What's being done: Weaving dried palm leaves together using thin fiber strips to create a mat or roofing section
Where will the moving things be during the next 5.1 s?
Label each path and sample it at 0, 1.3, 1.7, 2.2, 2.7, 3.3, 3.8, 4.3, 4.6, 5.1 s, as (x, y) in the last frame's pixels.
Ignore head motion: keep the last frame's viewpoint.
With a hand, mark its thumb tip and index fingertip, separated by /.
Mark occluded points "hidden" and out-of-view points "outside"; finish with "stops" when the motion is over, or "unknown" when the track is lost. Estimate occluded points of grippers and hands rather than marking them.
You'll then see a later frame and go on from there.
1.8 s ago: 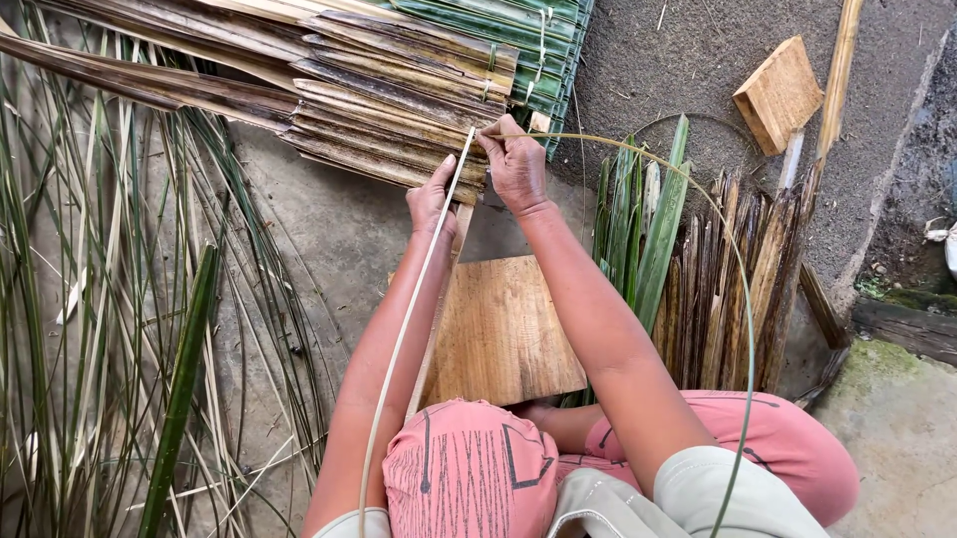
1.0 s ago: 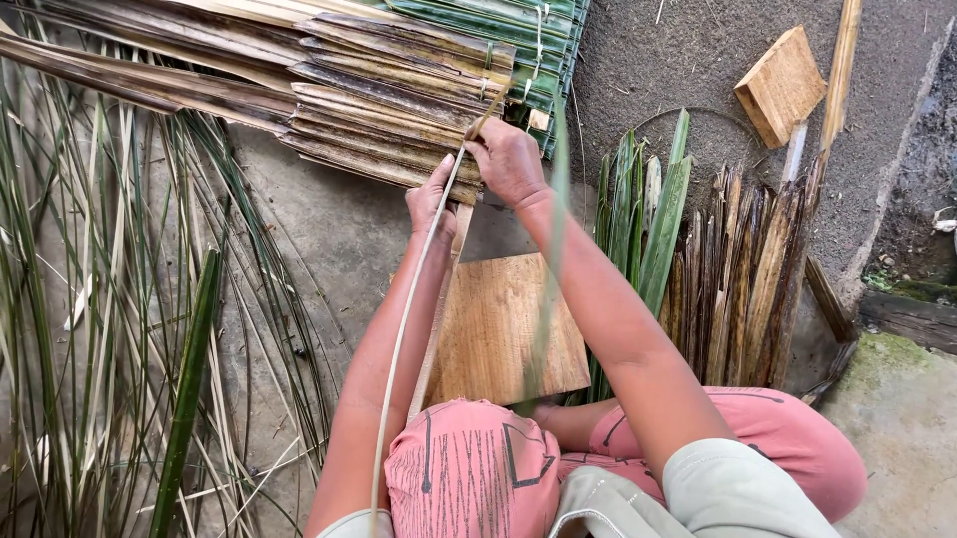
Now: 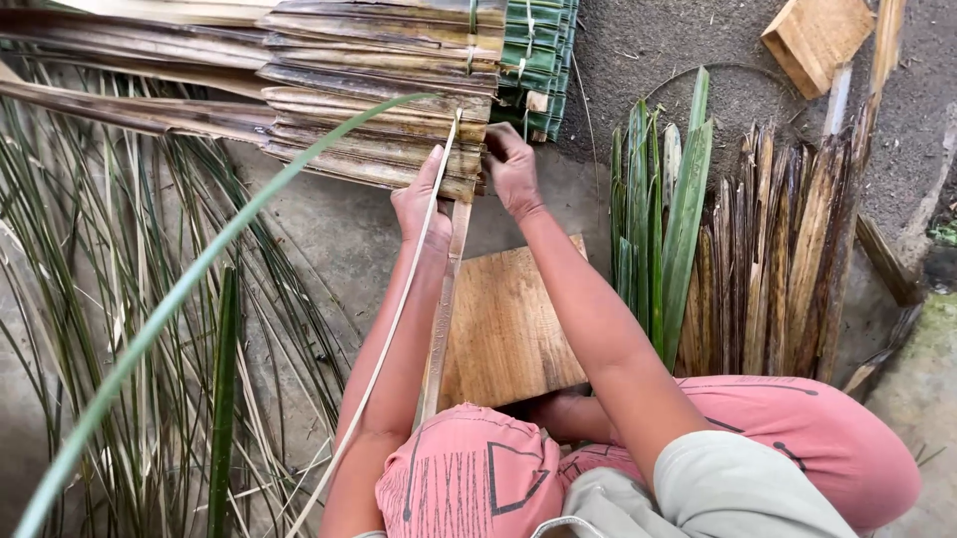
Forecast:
thin green and cream fiber strip: (392, 332) (325, 445) (368, 421) (372, 422) (406, 378) (420, 368) (427, 228) (449, 308) (281, 314) (464, 136)
dried palm leaf panel on a wooden slat: (366, 82) (377, 89) (372, 92) (374, 94) (372, 94) (362, 104) (349, 105) (346, 105) (342, 101) (345, 94)
left hand: (440, 150)/(430, 156) (448, 146)/(442, 160) (447, 150)/(437, 162) (449, 149)/(436, 167) (447, 145)/(441, 170) (440, 162)/(432, 171) (438, 161)/(431, 183) (431, 166)/(436, 177) (436, 158)/(428, 180) (388, 162)/(404, 167)
right hand: (482, 159)/(469, 129) (487, 154)/(477, 160) (472, 156)/(478, 160) (466, 152)/(480, 160) (482, 158)/(496, 167) (444, 179)/(441, 177) (452, 298)/(441, 291) (733, 456)/(755, 483) (275, 243)/(229, 252) (299, 183)/(284, 174)

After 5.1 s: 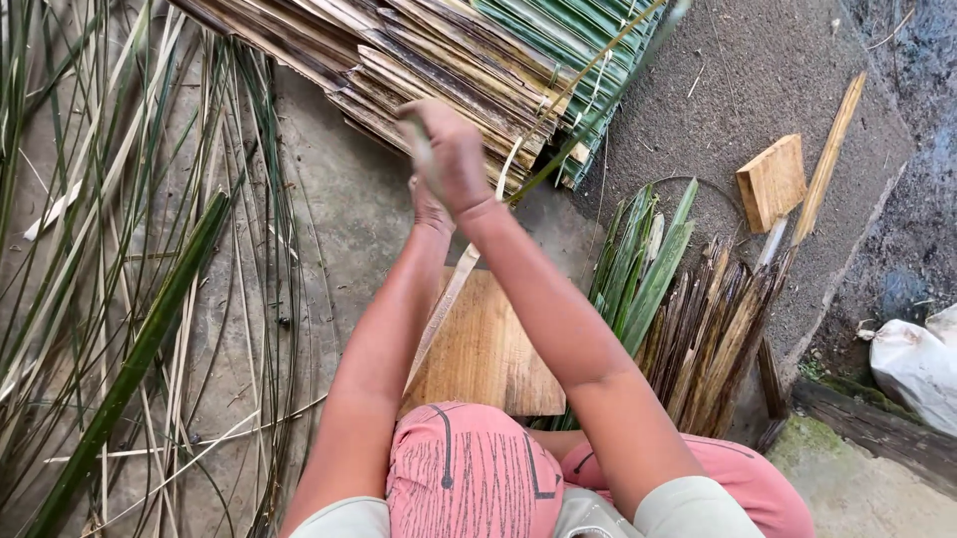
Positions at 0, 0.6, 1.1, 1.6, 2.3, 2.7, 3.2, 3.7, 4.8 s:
thin green and cream fiber strip: (568, 149) (697, 141) (655, 155) (498, 179) (449, 256) (402, 278) (419, 213) (361, 315) (431, 243)
dried palm leaf panel on a wooden slat: (434, 75) (436, 77) (445, 79) (456, 75) (456, 69) (455, 67) (461, 74) stops
left hand: (447, 149)/(452, 160) (458, 140)/(456, 156) (468, 142)/(457, 164) (499, 152)/(480, 171) (508, 150)/(485, 162) (504, 153)/(476, 152) (502, 147)/(487, 168) (510, 147)/(486, 173) (507, 151)/(482, 157)
right hand: (399, 129)/(394, 115) (453, 124)/(458, 118) (462, 163)/(451, 134) (507, 196)/(501, 183) (487, 224)/(487, 210) (485, 265)/(471, 260) (499, 197)/(501, 196) (481, 248)/(480, 236) (485, 232)/(478, 226)

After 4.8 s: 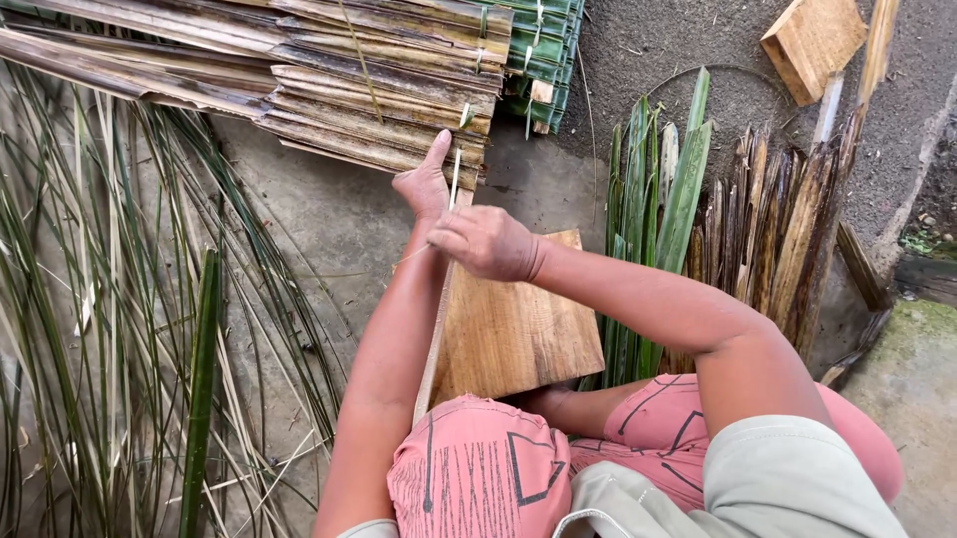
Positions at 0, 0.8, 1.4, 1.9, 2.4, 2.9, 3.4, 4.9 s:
thin green and cream fiber strip: (404, 260) (339, 472) (243, 397) (243, 397) (285, 361) (396, 265) (492, 70) (432, 190)
dried palm leaf panel on a wooden slat: (374, 78) (376, 65) (401, 46) (410, 48) (403, 53) (400, 57) (396, 51) outside
left hand: (452, 139)/(432, 151) (415, 172)/(446, 187) (482, 204)/(485, 203) (482, 194)/(489, 198) (455, 125)/(471, 143) (457, 120)/(478, 135) (471, 125)/(475, 151) (428, 230)/(414, 180)
right hand: (438, 242)/(432, 236) (481, 186)/(459, 168) (486, 89)/(485, 88) (508, 78)/(535, 75) (463, 177)/(449, 167) (460, 162)/(455, 157) (479, 145)/(471, 148) (702, 334)/(703, 327)

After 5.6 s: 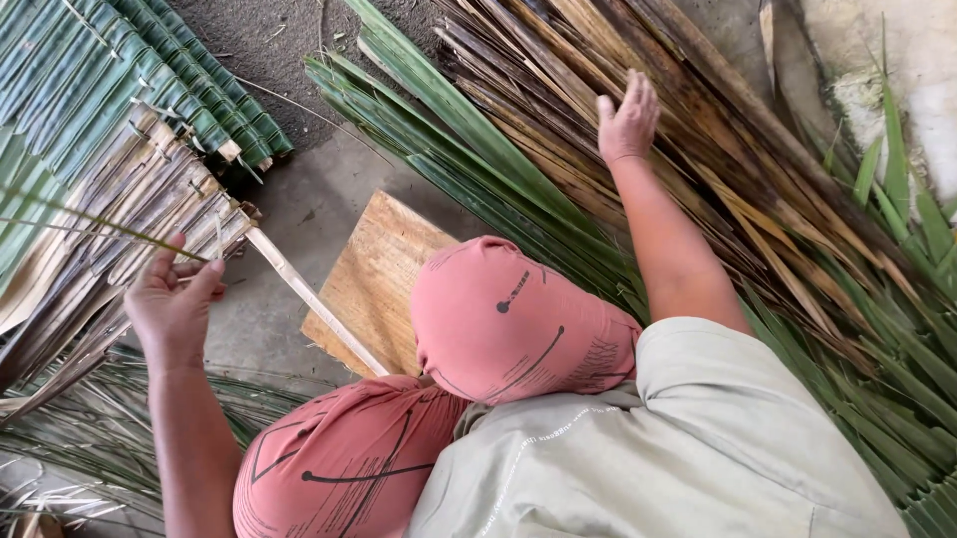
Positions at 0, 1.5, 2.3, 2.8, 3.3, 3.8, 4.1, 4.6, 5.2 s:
thin green and cream fiber strip: (120, 229) (108, 244) (126, 359) (107, 362) (189, 279) (87, 331) (63, 357) (60, 365) (94, 376)
long pointed dried palm leaf: hidden hidden hidden hidden hidden hidden (450, 113) (429, 119) (419, 81)
small bunch of golden-brown palm leaves: (643, 112) (602, 141) (530, 144) (516, 139) (454, 141) stops
left hand: (213, 264)/(180, 236) (224, 268)/(207, 248) (213, 296)/(176, 278) (214, 297)/(187, 280) (214, 299)/(178, 286) (201, 314)/(173, 299) (174, 310)/(172, 301) (162, 314)/(161, 309) (136, 331)/(144, 325)
right hand: (602, 94)/(636, 66) (586, 139)/(582, 106) (511, 138)/(501, 111) (479, 180)/(486, 130) (471, 181)/(465, 142) (470, 179)/(462, 159) (470, 131)/(449, 106) (384, 136)/(366, 72) (390, 100)/(366, 68)

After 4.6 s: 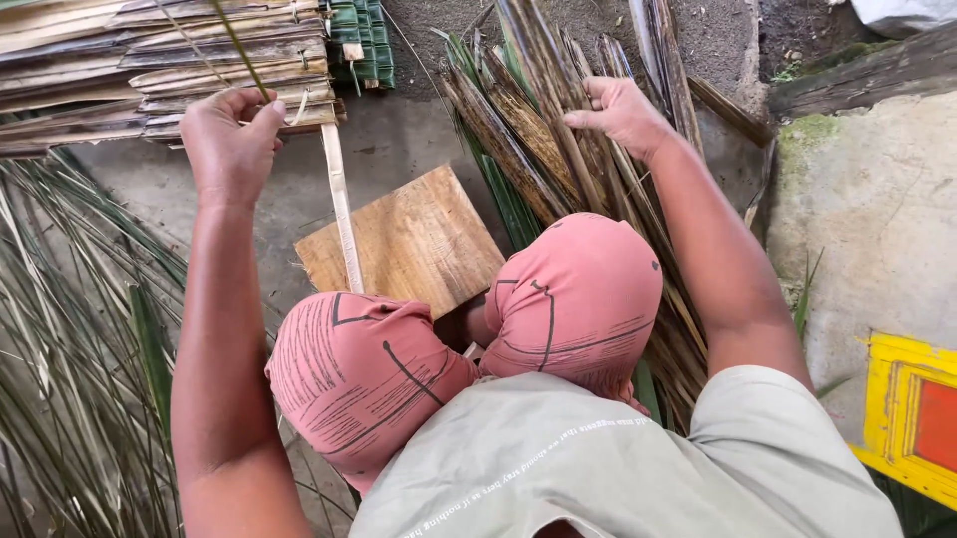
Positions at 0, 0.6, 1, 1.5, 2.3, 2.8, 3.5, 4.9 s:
thin green and cream fiber strip: (247, 63) (252, 92) (201, 142) (152, 190) (69, 278) stops
long pointed dried palm leaf: (598, 134) (604, 108) (433, 169) (367, 153) (347, 153) (342, 150) (356, 151) (363, 157)
left hand: (276, 105)/(277, 100) (245, 98)/(247, 100) (257, 117)/(250, 99) (251, 185)/(237, 169) (278, 142)/(295, 152) (297, 147)/(301, 154) stops
right hand: (568, 121)/(575, 76) (580, 103)/(567, 74) (396, 183)/(404, 178) (336, 162)/(337, 153) (334, 162)/(340, 151) (341, 101)/(338, 102) (350, 151)/(352, 138) (316, 153)/(345, 142)

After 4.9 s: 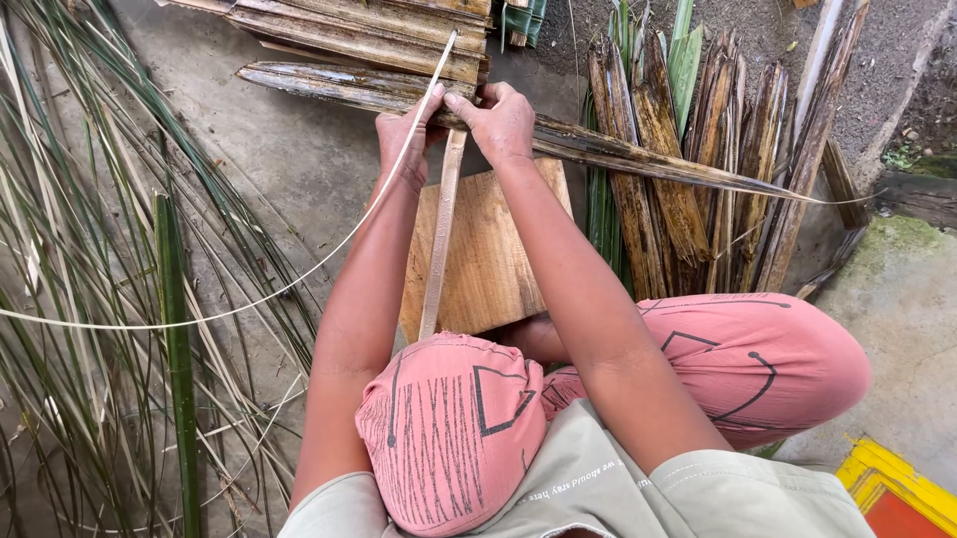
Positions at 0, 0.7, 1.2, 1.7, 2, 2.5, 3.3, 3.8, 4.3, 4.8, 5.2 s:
long pointed dried palm leaf: (501, 127) (483, 129) (479, 120) (467, 114) (411, 105) (333, 91) (315, 86) (315, 85) (320, 82) stops
left hand: (437, 89)/(439, 96) (440, 96)/(449, 108) (444, 177)/(468, 178) (470, 146)/(477, 140) (368, 131)/(363, 100) (344, 165)/(340, 151) (146, 111)/(218, 64) (383, 91)/(417, 97) (438, 86)/(409, 111) (437, 86)/(418, 111) (442, 89)/(425, 108)
right hand: (449, 102)/(481, 95) (460, 101)/(466, 98) (463, 99)/(473, 98) (463, 102)/(484, 104) (457, 104)/(475, 102) (461, 103)/(468, 99) (458, 102)/(461, 97) (448, 95)/(461, 94) (454, 90)/(465, 87) (468, 107)/(472, 120) (463, 105)/(470, 113)

